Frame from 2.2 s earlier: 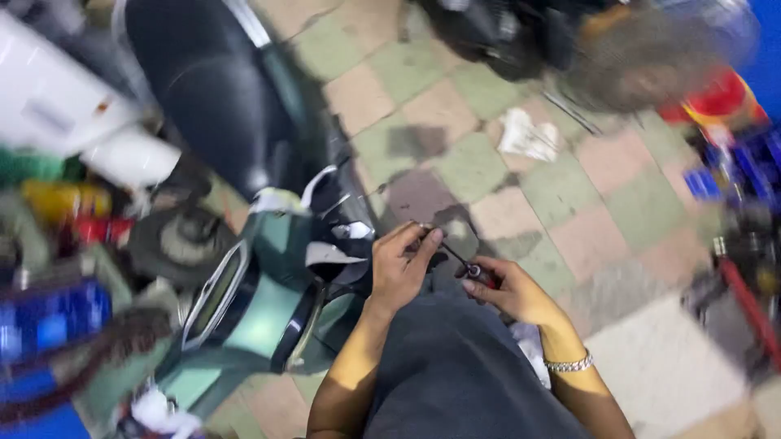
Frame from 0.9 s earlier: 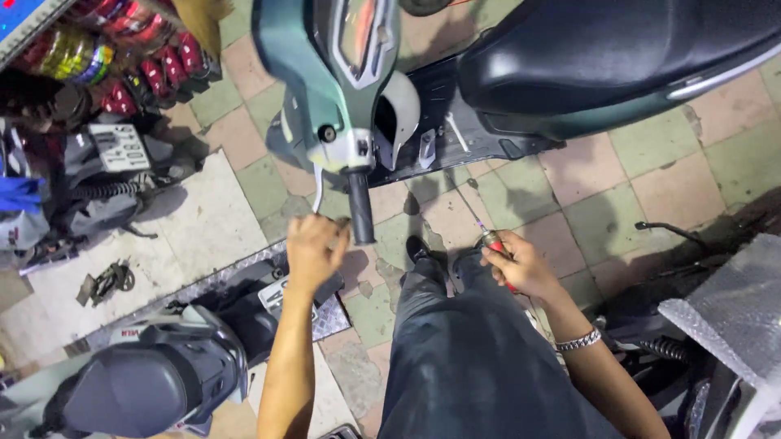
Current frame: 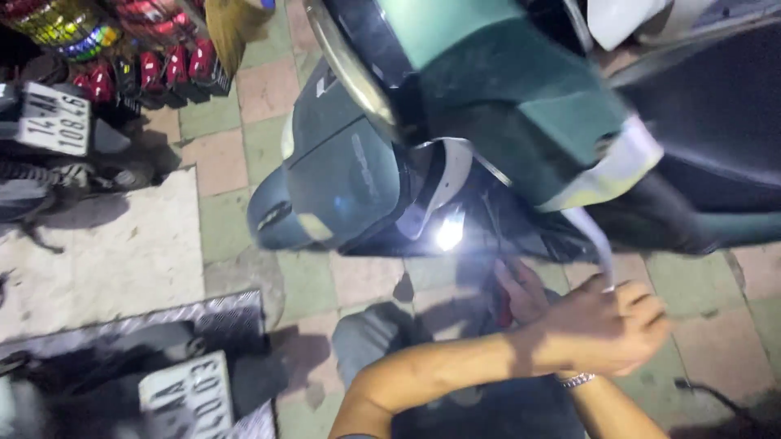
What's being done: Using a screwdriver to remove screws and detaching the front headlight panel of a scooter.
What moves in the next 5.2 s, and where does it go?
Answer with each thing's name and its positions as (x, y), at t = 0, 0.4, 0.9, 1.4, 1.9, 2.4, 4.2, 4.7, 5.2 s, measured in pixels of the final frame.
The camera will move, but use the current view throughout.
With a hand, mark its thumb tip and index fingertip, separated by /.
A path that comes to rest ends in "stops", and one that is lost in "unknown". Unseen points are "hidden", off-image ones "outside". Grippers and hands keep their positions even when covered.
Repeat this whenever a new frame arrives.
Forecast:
red-handled screwdriver: (503, 296) (504, 229) (475, 230) (477, 226) (482, 225) (483, 221) (484, 251) (526, 267) (512, 266)
green scooter handlebar with headlight panel: (488, 67) (531, 185) (531, 185) (531, 185) (531, 185) (531, 185) hidden hidden hidden
left hand: (602, 315)/(594, 309) (530, 306)/(547, 295) (451, 245)/(455, 222) (450, 237)/(455, 218) (446, 220)/(472, 215) (446, 213)/(469, 238) (522, 223)/(509, 222) (520, 226)/(515, 226) (512, 238)/(514, 236)
right hand: (528, 275)/(523, 266) (499, 234)/(491, 239) (504, 230)/(510, 204) (516, 220)/(522, 200) (516, 212)/(523, 210) (506, 220)/(508, 207) (520, 196)/(528, 217) unknown

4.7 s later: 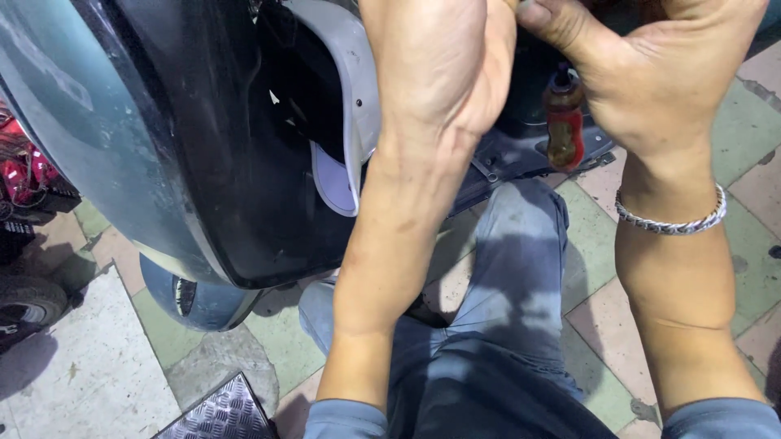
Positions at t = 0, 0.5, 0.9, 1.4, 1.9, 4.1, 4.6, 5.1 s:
red-handled screwdriver: (563, 98) (527, 132) (498, 172) (449, 195) (348, 99) (318, 2) (357, 7) (299, 23)
left hand: outside/(493, 13) (498, 36)/(502, 41) (403, 181)/(406, 186) (416, 209)/(437, 205) (334, 180)/(323, 150) (273, 71)/(322, 52) (315, 55)/(360, 70) (280, 92)/(337, 94)

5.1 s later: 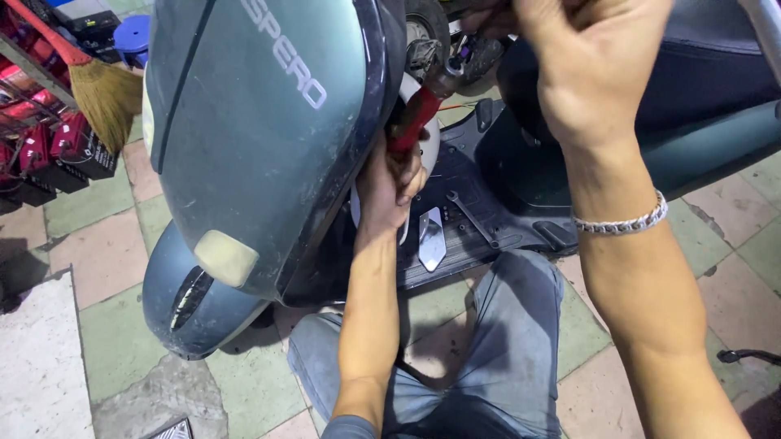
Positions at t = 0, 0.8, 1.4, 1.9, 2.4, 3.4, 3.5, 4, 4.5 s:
red-handled screwdriver: (444, 79) (451, 89) (439, 79) (437, 89) (447, 86) (432, 102) (427, 109) (407, 186) (420, 297)
left hand: (383, 127)/(426, 138) (381, 135)/(428, 133) (377, 128)/(421, 139) (373, 138)/(406, 135) (382, 145)/(415, 136) (388, 160)/(405, 146) (386, 167)/(400, 148) (371, 238)/(368, 216) (395, 336)/(398, 320)
right hand: outside/(493, 4) (483, 2)/(497, 7) (474, 6)/(474, 7) (481, 10)/(465, 10) (481, 1)/(491, 1) outside/(502, 9) unknown

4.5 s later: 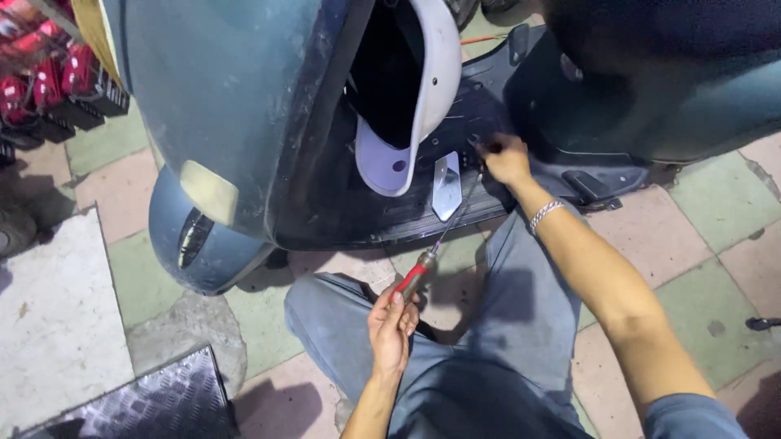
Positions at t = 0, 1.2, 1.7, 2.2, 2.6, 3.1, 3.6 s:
red-handled screwdriver: (428, 257) outside (511, 79) (612, 109) (679, 128) (763, 153) (710, 144)
white cap-style helmet: (409, 85) (409, 85) (397, 90) (491, 48) (747, 73) outside outside
left hand: (399, 296)/(404, 280) (476, 31)/outside (394, 174)/(383, 169) (410, 101)/(361, 85) (522, 94)/(518, 90) outside outside
right hand: (475, 147)/(480, 139) outside (417, 21)/(445, 3) outside outside outside outside

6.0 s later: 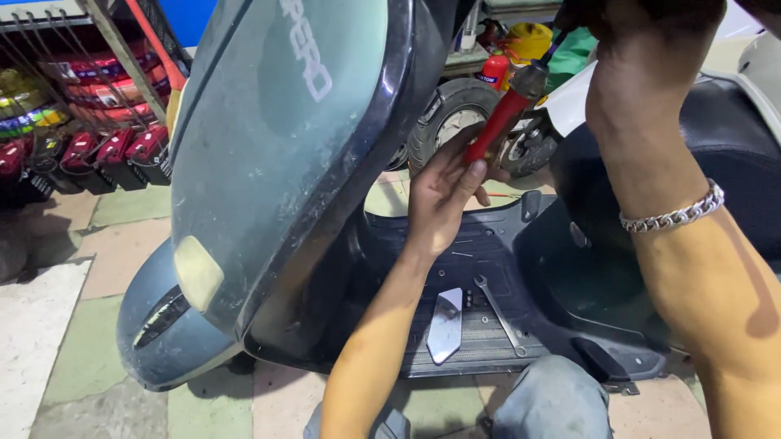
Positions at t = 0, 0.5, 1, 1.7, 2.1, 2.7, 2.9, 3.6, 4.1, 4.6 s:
red-handled screwdriver: (528, 83) (538, 80) (525, 77) (525, 108) (535, 88) (545, 93) (537, 77) (540, 93) (554, 116) (536, 123)
left hand: (481, 168)/(477, 129) (495, 166)/(492, 126) (490, 139)/(483, 107) (494, 121)/(519, 141) (479, 146)/(497, 142) (484, 163)/(485, 137) (485, 131)/(513, 148) (483, 120)/(506, 135) (601, 45)/(594, 49) (594, 55)/(577, 48)

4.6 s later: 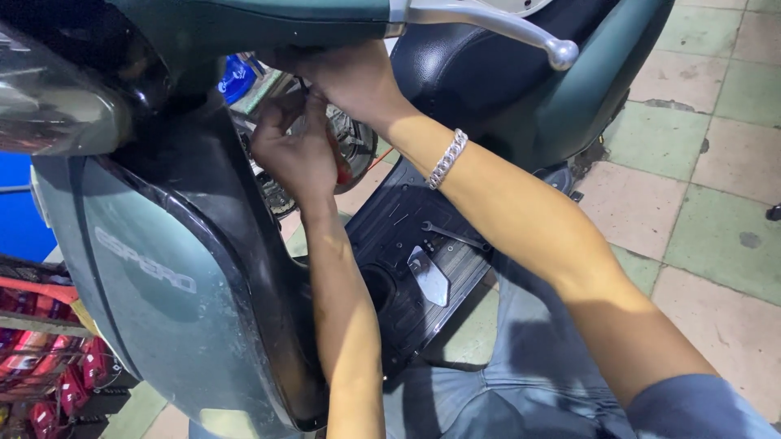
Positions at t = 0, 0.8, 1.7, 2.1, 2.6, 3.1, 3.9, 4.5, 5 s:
red-handled screwdriver: (334, 144) (336, 136) (375, 256) (456, 251) hidden hidden hidden hidden outside
left hand: (323, 91)/(312, 93) (325, 121)/(326, 111) (367, 233)/(373, 236) (418, 220)/(421, 231) unknown
right hand: (294, 61)/(304, 53) (293, 79)/(299, 73) (411, 224)/(419, 213) (441, 234)/(454, 269) unknown

